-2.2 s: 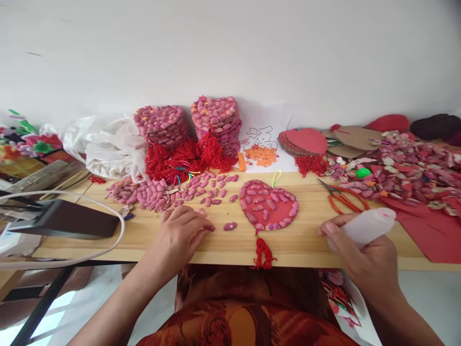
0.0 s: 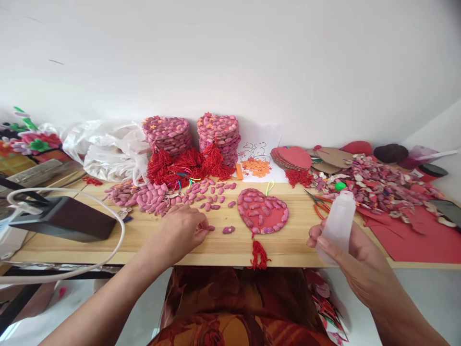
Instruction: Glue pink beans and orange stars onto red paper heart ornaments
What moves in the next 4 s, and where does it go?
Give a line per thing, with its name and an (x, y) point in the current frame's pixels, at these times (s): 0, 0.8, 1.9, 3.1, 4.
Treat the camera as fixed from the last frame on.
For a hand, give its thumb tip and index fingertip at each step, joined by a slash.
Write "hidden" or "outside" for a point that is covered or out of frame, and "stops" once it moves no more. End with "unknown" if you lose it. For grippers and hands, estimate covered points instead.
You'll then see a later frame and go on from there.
translucent white glue bottle: (337, 228) (328, 230) (287, 259) (288, 258) hidden
pink bean: (209, 228) (199, 226) (199, 242) (192, 248) (182, 243)
left hand: (205, 227)/(205, 230) (201, 229)/(198, 229) (200, 245)/(200, 243) (195, 252)/(200, 247) (180, 245)/(183, 247)
right hand: (318, 237)/(318, 230) (307, 243)/(310, 228) (276, 270)/(280, 246) (279, 267)/(286, 246) unknown

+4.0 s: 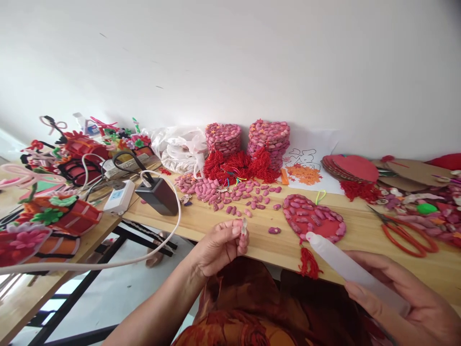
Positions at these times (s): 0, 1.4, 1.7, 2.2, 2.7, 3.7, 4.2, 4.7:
translucent white glue bottle: hidden (341, 272) (339, 273) (336, 269) (331, 281) (331, 279) (334, 281) (337, 279)
pink bean: (244, 228) (266, 245) (265, 247) (264, 248) (261, 240) (264, 240) (266, 240) (270, 236)
left hand: (241, 229)/(240, 233) (267, 256)/(263, 251) (269, 256)/(264, 251) (269, 258)/(264, 252) (262, 244)/(258, 241) (267, 246)/(263, 241) (270, 246)/(265, 241) (277, 244)/(271, 240)

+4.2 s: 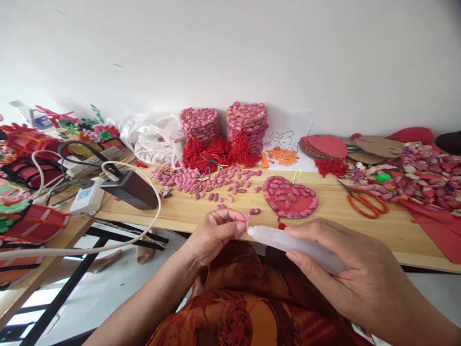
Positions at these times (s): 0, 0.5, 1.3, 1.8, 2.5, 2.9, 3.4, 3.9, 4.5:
translucent white glue bottle: (300, 247) (304, 245) (380, 208) (376, 208) (362, 200) (356, 206) (366, 205) (313, 224) (299, 220)
pink bean: (247, 221) (251, 217) (283, 213) (283, 206) hidden hidden (287, 229) stops
left hand: (246, 225)/(243, 222) (252, 222)/(249, 220) (292, 209)/(296, 209) (299, 203)/(301, 204) (321, 203)/(316, 207) (321, 220)/(325, 226) (293, 204)/(302, 204) (290, 239)/(291, 237) (279, 241)/(283, 244)
right hand: (297, 251)/(288, 238) (305, 248)/(299, 230) (386, 208)/(364, 201) (375, 211)/(366, 203) (333, 204)/(330, 211) (327, 214)/(324, 218) (331, 211)/(331, 217) (311, 228)/(311, 233) (302, 226)/(309, 234)

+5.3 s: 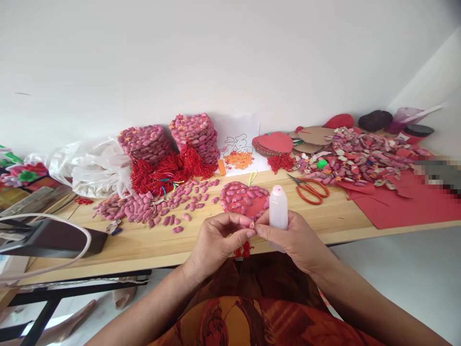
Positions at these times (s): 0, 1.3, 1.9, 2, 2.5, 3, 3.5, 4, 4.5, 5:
translucent white glue bottle: (278, 213) (312, 203) (316, 209) stops
pink bean: (252, 225) (251, 208) (249, 212) (249, 212) (253, 204) (255, 208) stops
left hand: (255, 232)/(251, 226) (253, 209)/(253, 210) (259, 207)/(252, 213) (259, 207)/(252, 214) (249, 202)/(260, 201) (245, 203)/(260, 205) (249, 204)/(260, 206) (247, 206)/(259, 207) (248, 205)/(260, 206) (254, 208)/(262, 208)
right hand: (253, 225)/(254, 229) (287, 208)/(290, 215) (292, 212)/(296, 219) (293, 212)/(296, 219) (292, 211)/(294, 220) stops

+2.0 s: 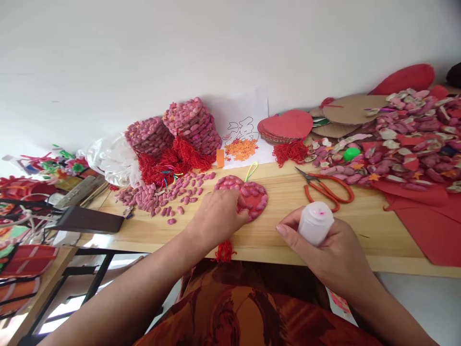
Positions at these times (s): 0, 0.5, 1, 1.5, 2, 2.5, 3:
pink bean: (245, 210) (249, 201) (252, 206) (254, 206) (253, 207) stops
left hand: (248, 209)/(238, 215) (233, 203)/(250, 202) (231, 203)/(250, 206) (236, 204)/(251, 207) (234, 206)/(250, 208) (235, 206)/(250, 207) (242, 210)/(251, 210)

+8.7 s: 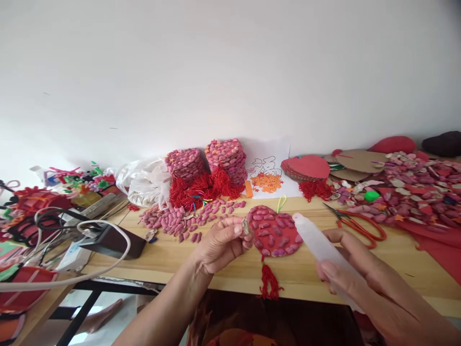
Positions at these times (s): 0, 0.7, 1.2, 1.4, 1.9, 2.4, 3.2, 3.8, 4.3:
translucent white glue bottle: (326, 258) (309, 276) (305, 282) (303, 277) (304, 279) (287, 259) (295, 255) (295, 246) (283, 249)
pink bean: (246, 228) (243, 250) (245, 255) (245, 255) (247, 251) (244, 245) (241, 238) (248, 245) hidden
left hand: (243, 228)/(240, 236) (240, 255)/(241, 246) (240, 260)/(243, 248) (241, 258)/(243, 249) (243, 255)/(244, 251) (222, 233)/(224, 233) (236, 237)/(240, 237) (247, 245)/(248, 243) (262, 282)/(269, 267)
right hand: (324, 264)/(321, 239) (308, 281)/(295, 252) (303, 284)/(289, 262) (303, 279)/(290, 257) (300, 277)/(290, 256) (283, 264)/(277, 250) (288, 259)/(288, 243) (285, 260)/(283, 240) (261, 270)/(268, 239)

